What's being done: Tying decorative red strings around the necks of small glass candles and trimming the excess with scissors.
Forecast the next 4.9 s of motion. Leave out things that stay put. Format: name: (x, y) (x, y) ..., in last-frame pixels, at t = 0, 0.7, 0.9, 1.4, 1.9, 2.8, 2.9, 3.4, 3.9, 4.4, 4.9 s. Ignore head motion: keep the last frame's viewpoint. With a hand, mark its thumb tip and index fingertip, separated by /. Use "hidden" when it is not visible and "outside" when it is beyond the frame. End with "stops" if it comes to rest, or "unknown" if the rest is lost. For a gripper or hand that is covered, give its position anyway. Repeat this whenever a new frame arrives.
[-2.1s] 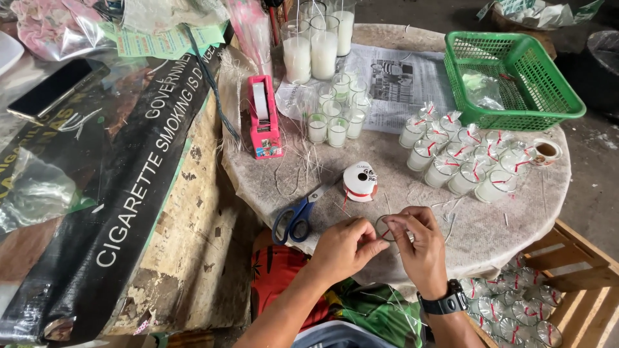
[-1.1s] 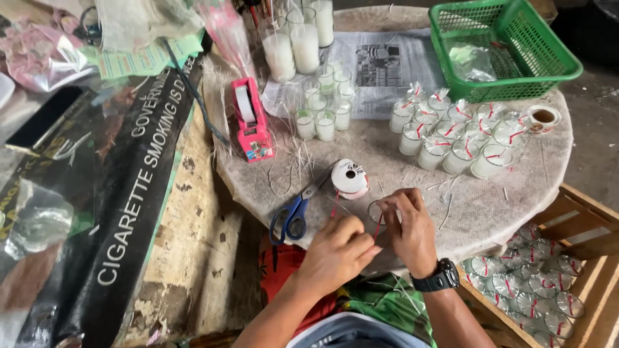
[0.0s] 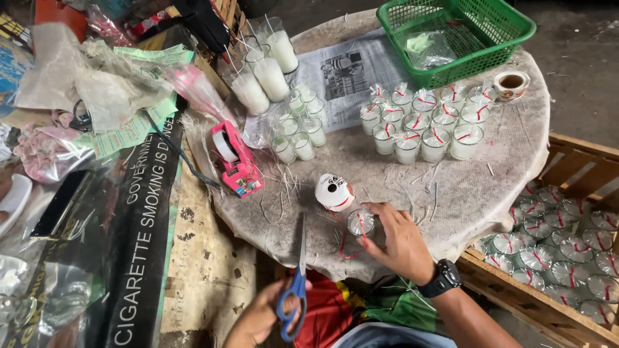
blue-handled scissors: (299, 276) (347, 309) (349, 301) (357, 273) (324, 265) (304, 250) (304, 245) (312, 237) (313, 238) (307, 242) (307, 238)
small wrapped glass candle: (361, 223) (352, 227) (352, 227) (352, 227) (352, 227) (344, 221) (343, 218) (347, 225) stops
left hand: (299, 299)/(310, 289) (353, 319)/(352, 345) (346, 344)/(356, 319) (354, 307)/(371, 286) (336, 304)/(335, 262) (290, 285)/(285, 241) (293, 281)/(284, 234) (300, 272)/(294, 229) (298, 269)/(297, 231) (296, 272)/(296, 240) (294, 267)/(294, 238)
right hand: (358, 238)/(365, 208) (372, 236)/(373, 234) (375, 234)/(376, 236) (373, 235)/(375, 238) (360, 232)/(360, 207) (356, 230)/(335, 212) (350, 229)/(339, 212) (349, 224)/(341, 218) (347, 221)/(343, 218) (343, 221)/(336, 222) (341, 221)/(340, 221)

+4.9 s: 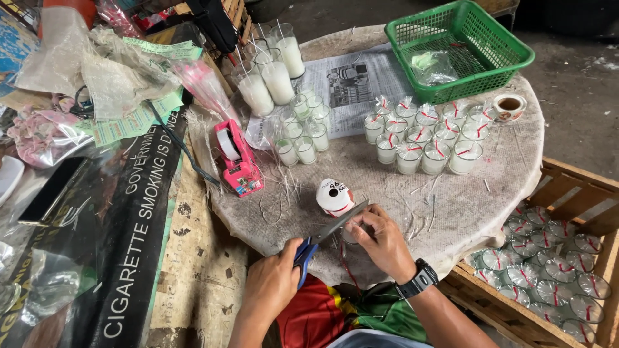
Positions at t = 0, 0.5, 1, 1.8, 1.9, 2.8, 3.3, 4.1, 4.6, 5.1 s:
blue-handled scissors: (312, 242) (279, 230) (283, 232) (278, 234) (284, 227) (275, 212) stops
small wrapped glass candle: (352, 232) (356, 232) (356, 162) (360, 145) stops
small wrapped glass candle: (318, 137) (318, 137) (318, 137) (318, 137) (318, 137) (316, 128) (352, 194) (349, 225) stops
white spool of red ribbon: (334, 196) (334, 196) (334, 196) (331, 196) (334, 192) (337, 182) stops
left hand: (297, 270)/(299, 241) (289, 257)/(273, 232) (296, 260)/(282, 234) (274, 252)/(277, 252) (282, 240)/(284, 245) (293, 240)/(286, 234) (285, 177)/(275, 179) (254, 151)/(256, 152) (247, 146)/(258, 145) (265, 144)/(269, 149)
right hand: (349, 227)/(347, 227) (345, 245)/(354, 224) (357, 166)/(351, 150) (346, 208)/(333, 197) (346, 205)/(337, 194) (313, 114)/(320, 119) (350, 181)/(360, 177) (355, 231)/(360, 224) (358, 234)/(360, 223) (364, 235)/(363, 222)

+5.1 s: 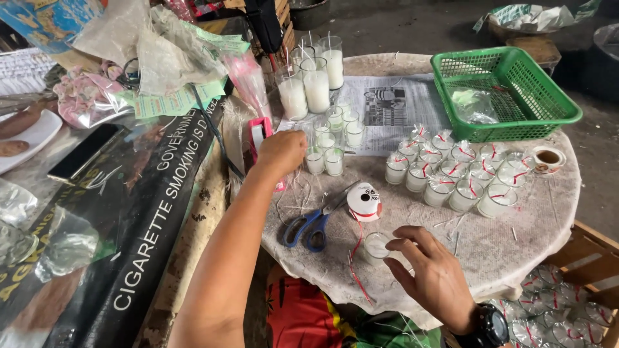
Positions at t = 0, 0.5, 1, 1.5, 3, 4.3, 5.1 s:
short white string: hidden hidden hidden hidden (315, 248) (344, 278) (350, 274)
left hand: (300, 150)/(303, 155) (280, 181)/(282, 186) (286, 141)/(290, 146) (355, 235)/(353, 231) (345, 230)/(349, 228) (369, 274)/(366, 238) (375, 262)/(374, 239)
right hand: (388, 261)/(390, 247) (393, 245)/(395, 232) (398, 242)/(398, 232) (389, 261)/(392, 211) (372, 274)/(379, 229) (398, 262)/(394, 224) (383, 247)/(380, 244)

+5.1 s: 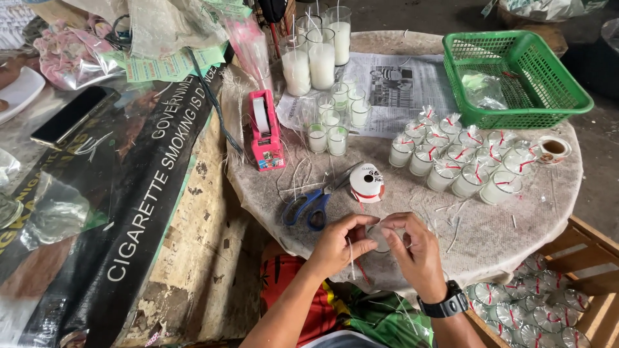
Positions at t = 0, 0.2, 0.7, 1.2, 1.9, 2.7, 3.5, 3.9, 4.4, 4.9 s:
small wrapped glass candle: (379, 238) (379, 239) (384, 241) (383, 243) (383, 247) (380, 247) (377, 249) (381, 251) (377, 279) (414, 265)
short white string: (351, 256) (358, 258) (365, 260) (361, 261) (370, 270) (360, 267) (354, 277) (351, 222) (349, 214) (346, 207)
left hand: (378, 245)/(377, 222) (380, 245)/(380, 227) (381, 238)/(377, 238) (379, 238)/(375, 240) (380, 246)/(376, 246) (373, 245)/(375, 236) (373, 242)/(373, 240) (353, 226)/(357, 229) (369, 244)/(375, 239) (337, 203)/(329, 206)
right hand: (387, 230)/(383, 227) (391, 232)/(385, 229) (403, 245)/(393, 225) (388, 250)/(387, 231) (391, 246)/(384, 233) (386, 245)/(382, 238) (384, 250)/(378, 235) (383, 244)/(394, 255) (371, 276)/(369, 272) (418, 257)/(408, 252)

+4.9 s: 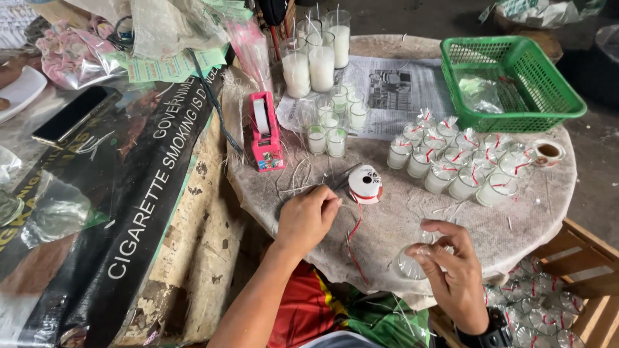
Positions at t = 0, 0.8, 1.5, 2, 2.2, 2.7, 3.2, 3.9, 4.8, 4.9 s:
small wrapped glass candle: (413, 262) (382, 251) (386, 263) (395, 235) (419, 218) (423, 224) (402, 246) (394, 240) stops
short white string: (346, 205) hidden hidden (400, 256) (426, 248) (430, 254) (398, 257) (394, 239) (404, 228) (398, 232)
left hand: (337, 201)/(330, 205) (377, 231)/(363, 235) (407, 305)/(404, 309) (406, 279)/(391, 286) (409, 259)/(404, 267) (421, 263)/(418, 263) (387, 240)/(389, 253) (389, 259)/(388, 268) (400, 238)/(396, 230) (397, 233)/(391, 232)
right hand: (417, 254)/(408, 250) (402, 241)/(390, 243) (433, 237)/(420, 247) (421, 226)/(418, 225) (444, 238)/(445, 209) (468, 224)/(461, 227) (423, 249)/(416, 239) (427, 232)/(420, 224) (404, 240)/(397, 236) (401, 239)/(395, 234)

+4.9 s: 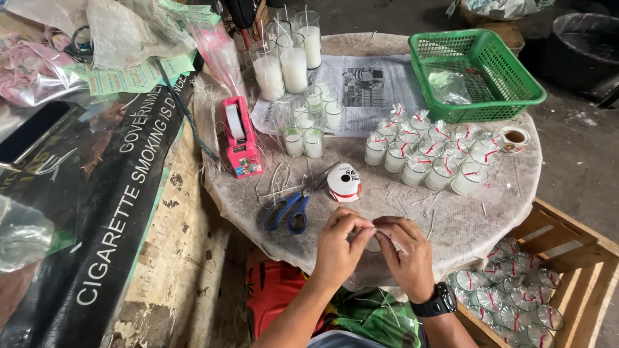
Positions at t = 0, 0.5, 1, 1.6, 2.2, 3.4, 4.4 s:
short white string: (376, 227) (397, 252) (379, 227) (391, 242) (379, 226) (382, 237) (373, 243)
left hand: (374, 228)/(369, 228) (378, 232)/(375, 238) (373, 224)/(371, 224) (379, 224)/(373, 226) (378, 230)/(375, 224) (364, 231)/(356, 229) (360, 204)/(353, 217)
right hand: (380, 233)/(374, 229) (387, 237)/(390, 239) (385, 232)/(383, 232) (386, 236)/(385, 232) (386, 233)/(382, 229) (406, 249)/(400, 254) (398, 275)/(394, 274)

